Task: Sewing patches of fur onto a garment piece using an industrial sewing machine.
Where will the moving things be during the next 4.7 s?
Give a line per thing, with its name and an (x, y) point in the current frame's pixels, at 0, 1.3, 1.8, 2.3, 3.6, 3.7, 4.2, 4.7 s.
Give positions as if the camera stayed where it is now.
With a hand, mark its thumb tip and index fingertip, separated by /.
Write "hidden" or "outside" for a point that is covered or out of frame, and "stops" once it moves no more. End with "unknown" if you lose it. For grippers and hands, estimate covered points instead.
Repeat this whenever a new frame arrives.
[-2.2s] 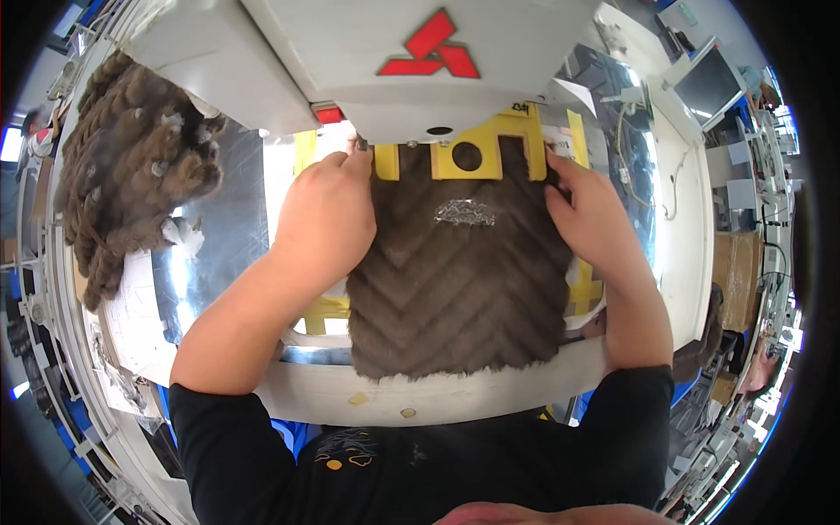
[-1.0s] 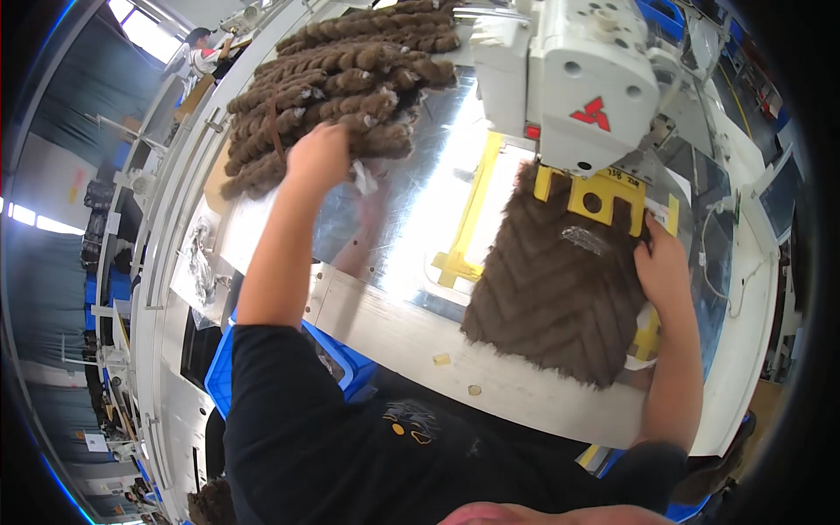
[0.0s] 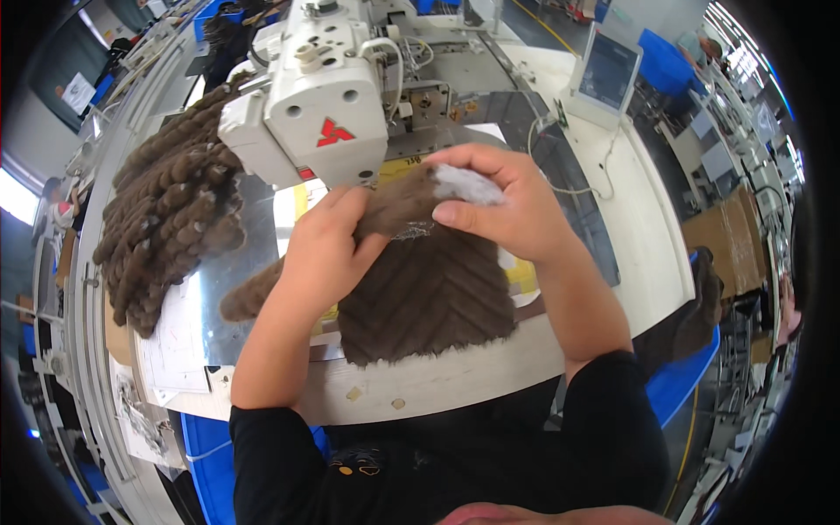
brown stuffed fur strip: (328, 245) (300, 271) (304, 276) (290, 294) (289, 299) (288, 301) (281, 306) (280, 307)
green-handled thread snips: hidden (563, 125) (561, 109) (439, 223) (445, 228) (438, 225) (442, 225) (433, 237)
white stuffing tuft: (467, 185) (422, 221) (422, 190) (411, 187) (412, 201) (410, 199) (388, 194) (395, 206)
left hand: (374, 237)/(366, 206) (379, 244)/(369, 224) (386, 216)/(371, 214) (383, 231)/(357, 229) (395, 245)/(377, 236) (391, 243)/(375, 235) (368, 241)/(359, 230) (367, 247)/(360, 238)
right hand: (436, 213)/(427, 162) (558, 121)/(568, 123) (564, 112)/(556, 102) (416, 233)/(415, 214) (418, 236)/(424, 226) (420, 233)/(423, 224) (419, 231)/(426, 221) (411, 244)/(417, 235)

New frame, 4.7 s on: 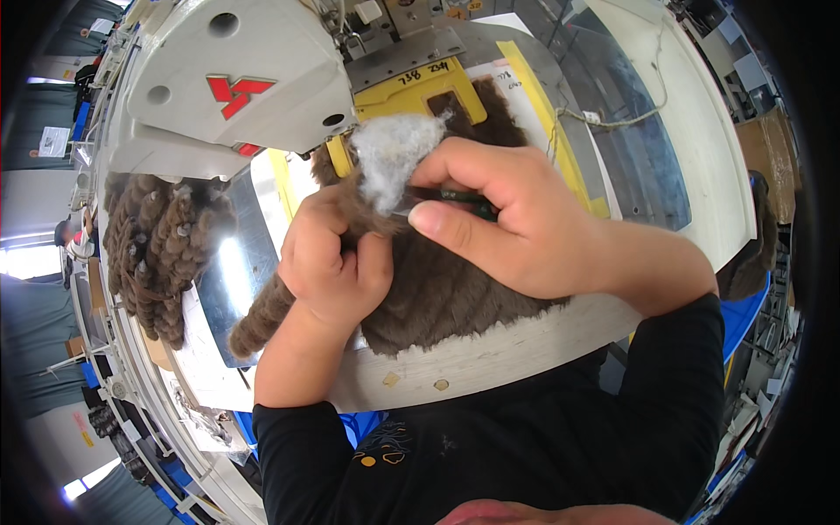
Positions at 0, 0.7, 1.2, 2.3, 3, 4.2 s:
brown stuffed fur strip: (304, 269) (306, 270) (308, 269) (308, 269) (315, 266) (328, 260)
green-handled thread snips: (453, 199) (454, 183) (459, 195) (458, 179) (464, 193) (564, 32)
white stuffing tuft: (394, 151) (400, 146) (397, 155) (370, 152) (399, 146) (505, 11)
left hand: (366, 215)/(351, 210) (374, 217)/(356, 218) (377, 222)/(366, 221) (378, 223)/(363, 215) (398, 229)/(383, 219) (407, 221)/(379, 218)
right hand: (420, 222)/(430, 196) (426, 202)/(441, 198) (423, 211)/(438, 197) (430, 190)/(440, 183) (428, 210)/(443, 195) (490, 39)/(498, 55)

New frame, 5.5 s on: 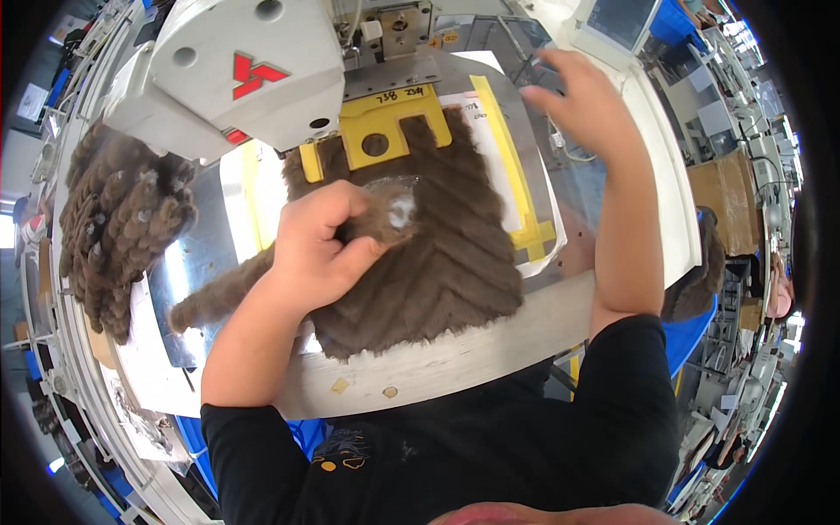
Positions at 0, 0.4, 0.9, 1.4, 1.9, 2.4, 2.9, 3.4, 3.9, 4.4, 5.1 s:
brown stuffed fur strip: (291, 260) (294, 267) (353, 204) (408, 215) (388, 211) (380, 244) (300, 263) (396, 320) (405, 329) (414, 327) (380, 262)
left hand: (382, 235)/(355, 227) (399, 249)/(388, 205) (383, 221)/(373, 166) (379, 253)/(373, 208) (359, 298)/(316, 168) (351, 310)/(330, 246) (202, 177)/(197, 150) (386, 291)/(371, 257) (389, 270)/(393, 247) (403, 264)/(426, 239) (345, 222)/(378, 177)
right hand: (533, 103)/(539, 65) (422, 249)/(428, 218) (509, 144)/(499, 115) (446, 226)/(426, 183) (470, 204)/(451, 176) (468, 229)/(438, 197) (399, 335)/(419, 282) (397, 273)/(383, 252) (415, 258)/(398, 211) (431, 268)/(442, 249) (359, 142)/(375, 149)

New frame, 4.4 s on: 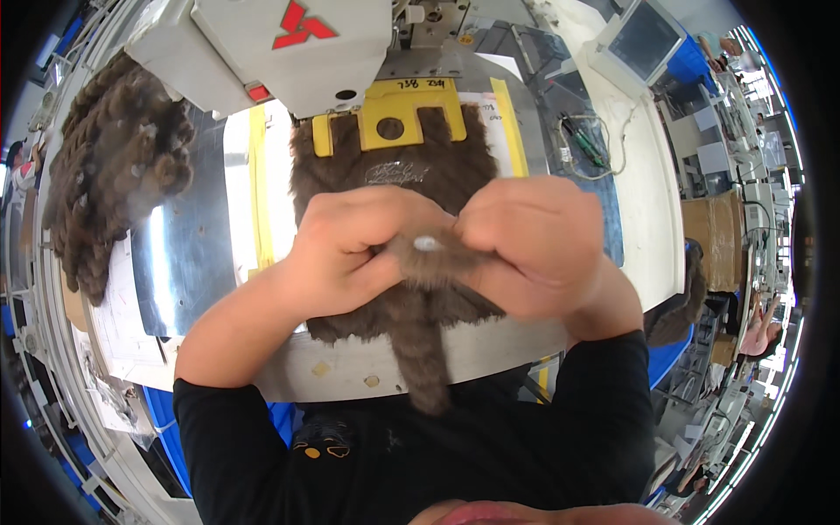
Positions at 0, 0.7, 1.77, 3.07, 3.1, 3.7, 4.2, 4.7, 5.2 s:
brown stuffed fur strip: (417, 315) (377, 249) (353, 248) (357, 251) (355, 251) (347, 247) (347, 246) (351, 248) (368, 251)
left hand: (409, 250)/(439, 228) (348, 202)/(388, 163) (337, 175)/(353, 145) (336, 174)/(346, 151) (335, 174)/(345, 151) (326, 179)/(332, 164) (327, 178)/(340, 149) (330, 205)/(362, 166) (347, 209)/(372, 165)
right hand: (443, 257)/(460, 238) (374, 125)/(388, 135) (367, 123)/(378, 113) (392, 157)/(373, 146) (391, 157)/(372, 146) (381, 159)/(374, 151) (386, 155)/(379, 151) (395, 146)/(382, 143) (404, 137)/(384, 138)

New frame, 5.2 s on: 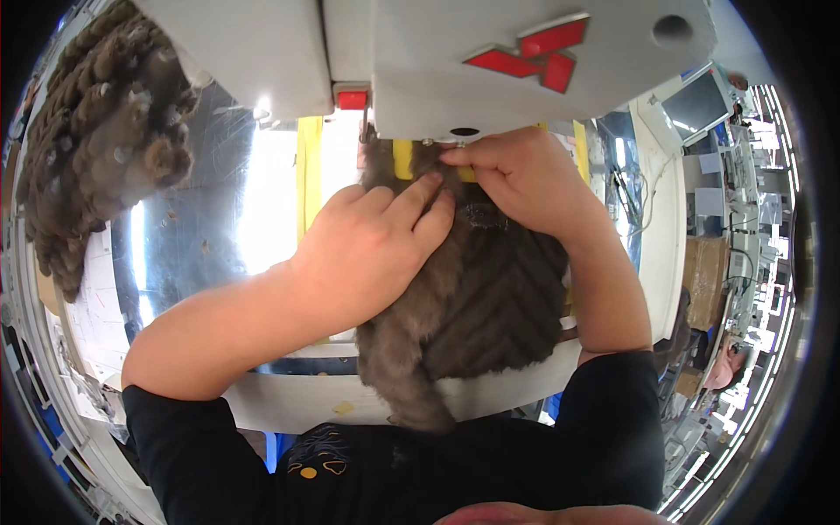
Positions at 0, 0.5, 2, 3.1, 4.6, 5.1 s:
brown stuffed fur strip: (420, 291) (432, 294) (397, 284) (378, 302) (341, 319) (248, 368)
left hand: (402, 240)/(441, 194) (405, 222)/(438, 176) (352, 208)/(398, 151) (343, 228)/(394, 178) (334, 375)/(325, 362) (234, 452)/(207, 449)
right hand: (479, 166)/(452, 160) (483, 143)/(457, 139) (463, 175)/(432, 162) (452, 198)/(440, 191) (455, 190)/(440, 173) (411, 368)/(396, 348)

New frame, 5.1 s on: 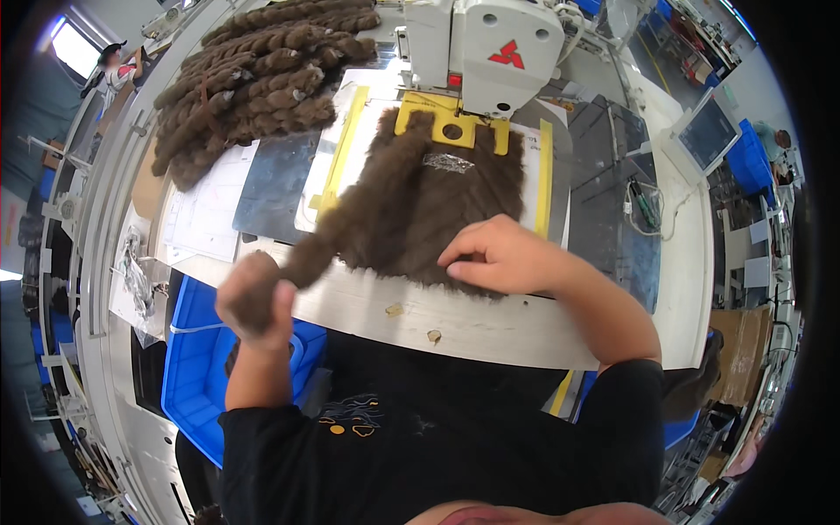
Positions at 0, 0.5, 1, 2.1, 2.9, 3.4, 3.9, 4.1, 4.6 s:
brown stuffed fur strip: (348, 217) (413, 239) (406, 225) (467, 189) (450, 220) (440, 225) (437, 229) (437, 230) (443, 224)
left hand: (297, 285)/(274, 278) (429, 382)/(426, 323) (459, 273)/(442, 264) (493, 228)/(494, 216) (458, 175)/(479, 159) (461, 158)/(475, 146) (455, 159)/(468, 152) (455, 158)/(470, 150) (464, 160)/(472, 152)
right hand: (455, 271)/(446, 265) (421, 328)/(433, 337) (500, 314)/(522, 318) (512, 236)/(529, 208) (482, 145)/(487, 140) (488, 140)/(498, 135) (493, 135)/(501, 131) (492, 135)/(499, 131) (508, 150)/(502, 142)

